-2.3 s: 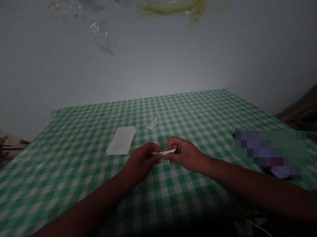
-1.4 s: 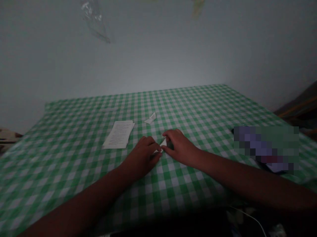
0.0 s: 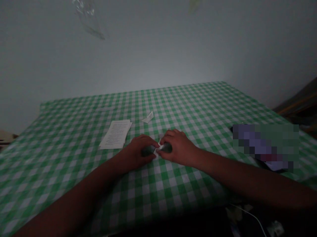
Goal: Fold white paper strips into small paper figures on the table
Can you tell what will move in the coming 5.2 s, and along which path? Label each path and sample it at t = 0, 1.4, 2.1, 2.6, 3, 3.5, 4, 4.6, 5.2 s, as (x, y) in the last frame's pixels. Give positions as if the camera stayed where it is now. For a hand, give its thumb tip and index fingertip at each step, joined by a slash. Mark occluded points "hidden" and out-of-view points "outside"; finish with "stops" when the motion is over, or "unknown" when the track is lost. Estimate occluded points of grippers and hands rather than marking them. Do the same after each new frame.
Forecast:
left hand: (155, 156)/(160, 149) (158, 156)/(162, 156) (155, 157)/(162, 157) (155, 157)/(162, 157) (155, 157)/(163, 157) (156, 157)/(163, 155) (156, 154)/(161, 149) (155, 153)/(161, 149) (151, 155)/(161, 154)
right hand: (158, 154)/(161, 146) (163, 149)/(158, 148) (165, 159)/(156, 145) (164, 153)/(157, 145) (164, 163)/(157, 145) (166, 148)/(165, 150) (160, 154)/(164, 148) (164, 145)/(167, 141) (165, 148)/(165, 146)

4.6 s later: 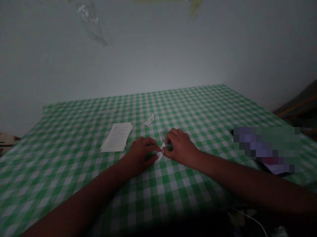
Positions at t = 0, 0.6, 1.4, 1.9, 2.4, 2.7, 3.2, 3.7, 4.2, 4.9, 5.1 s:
left hand: (156, 156)/(162, 152) (152, 157)/(163, 157) (159, 157)/(161, 159) (156, 157)/(162, 156) (155, 158)/(163, 156) (155, 158)/(163, 157) (156, 158)/(163, 157) (155, 158)/(163, 157) (150, 143)/(153, 138) (147, 136)/(148, 128) (148, 135)/(150, 129)
right hand: (165, 148)/(168, 144) (167, 151)/(166, 149) (169, 146)/(171, 146) (170, 148)/(167, 145) (166, 156)/(165, 155) (167, 153)/(166, 154) (169, 146)/(168, 147) (169, 151)/(166, 148) (169, 146)/(166, 147) (165, 151)/(162, 152) (164, 151)/(162, 152)

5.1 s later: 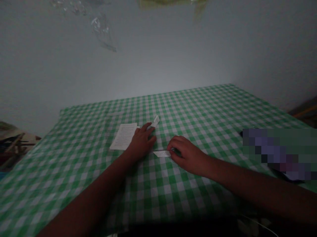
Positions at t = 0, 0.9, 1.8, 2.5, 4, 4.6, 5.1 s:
folded white paper piece: (162, 154) (162, 155) (165, 145) (167, 141) (168, 144) (167, 145) (166, 145)
folded white paper piece: (155, 122) (157, 121) (154, 139) (161, 144) (162, 145) stops
left hand: (154, 136)/(156, 130) (156, 136)/(156, 129) (152, 140)/(152, 134) (162, 149)/(164, 138) (162, 149)/(165, 139) (160, 149)/(164, 144) (162, 152)/(163, 146)
right hand: (170, 152)/(168, 153) (170, 159)/(164, 156) (173, 152)/(171, 152) (173, 147)/(172, 148) (173, 149)/(173, 150) (173, 148)/(170, 151) (172, 149)/(168, 151)

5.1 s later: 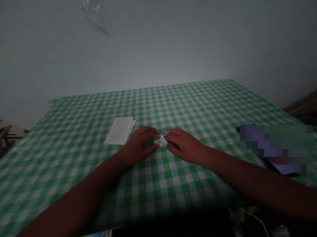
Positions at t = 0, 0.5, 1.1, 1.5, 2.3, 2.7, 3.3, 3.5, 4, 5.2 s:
left hand: (158, 147)/(160, 141) (157, 145)/(159, 140) (155, 145)/(159, 136) (154, 145)/(160, 139) (153, 147)/(158, 144) (154, 145)/(157, 145) (153, 147)/(156, 145) (155, 149)/(156, 146) (156, 149)/(157, 148) (154, 149)/(158, 145)

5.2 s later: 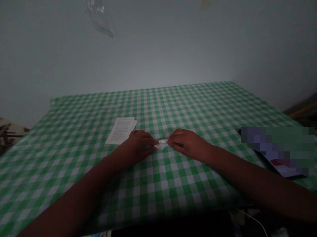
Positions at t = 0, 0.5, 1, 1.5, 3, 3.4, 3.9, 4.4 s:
folded white paper piece: (162, 144) (162, 142) (162, 129) (156, 117) (159, 112) stops
folded white paper piece: (160, 145) (160, 143) (159, 127) (154, 115) (156, 111) stops
left hand: (155, 149)/(159, 145) (155, 147)/(158, 143) (151, 137)/(152, 132) (151, 138)/(154, 134) (132, 137)/(130, 132) (128, 138)/(128, 137) (121, 139)/(125, 135) (125, 133)/(124, 140)
right hand: (169, 144)/(167, 146) (168, 144)/(166, 145) (168, 132)/(168, 133) (160, 121)/(159, 121) (157, 145)/(154, 134) (157, 145)/(155, 138) stops

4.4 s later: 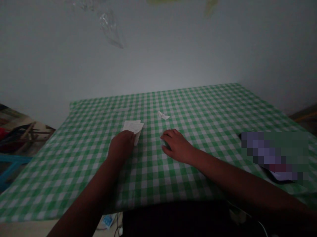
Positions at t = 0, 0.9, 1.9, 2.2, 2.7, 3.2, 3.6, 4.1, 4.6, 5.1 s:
printed white paper strip: (132, 130) (138, 133) (171, 147) (172, 145) (168, 137) (168, 137) (167, 137) (168, 139) (166, 141) (165, 140)
left hand: (134, 135)/(133, 140) (136, 141)/(132, 146) (161, 153)/(166, 147) (162, 155)/(167, 147) (162, 150)/(164, 145) (162, 149)/(164, 144) (161, 148)/(164, 144) (163, 153)/(167, 147) stops
right hand: (163, 147)/(160, 140) (162, 148)/(158, 140) (175, 141)/(172, 143) (175, 138)/(168, 135) (174, 134)/(172, 124) (176, 135)/(170, 120) (175, 135)/(170, 125) (177, 133)/(171, 124) (171, 139)/(166, 132) (168, 142)/(164, 137)

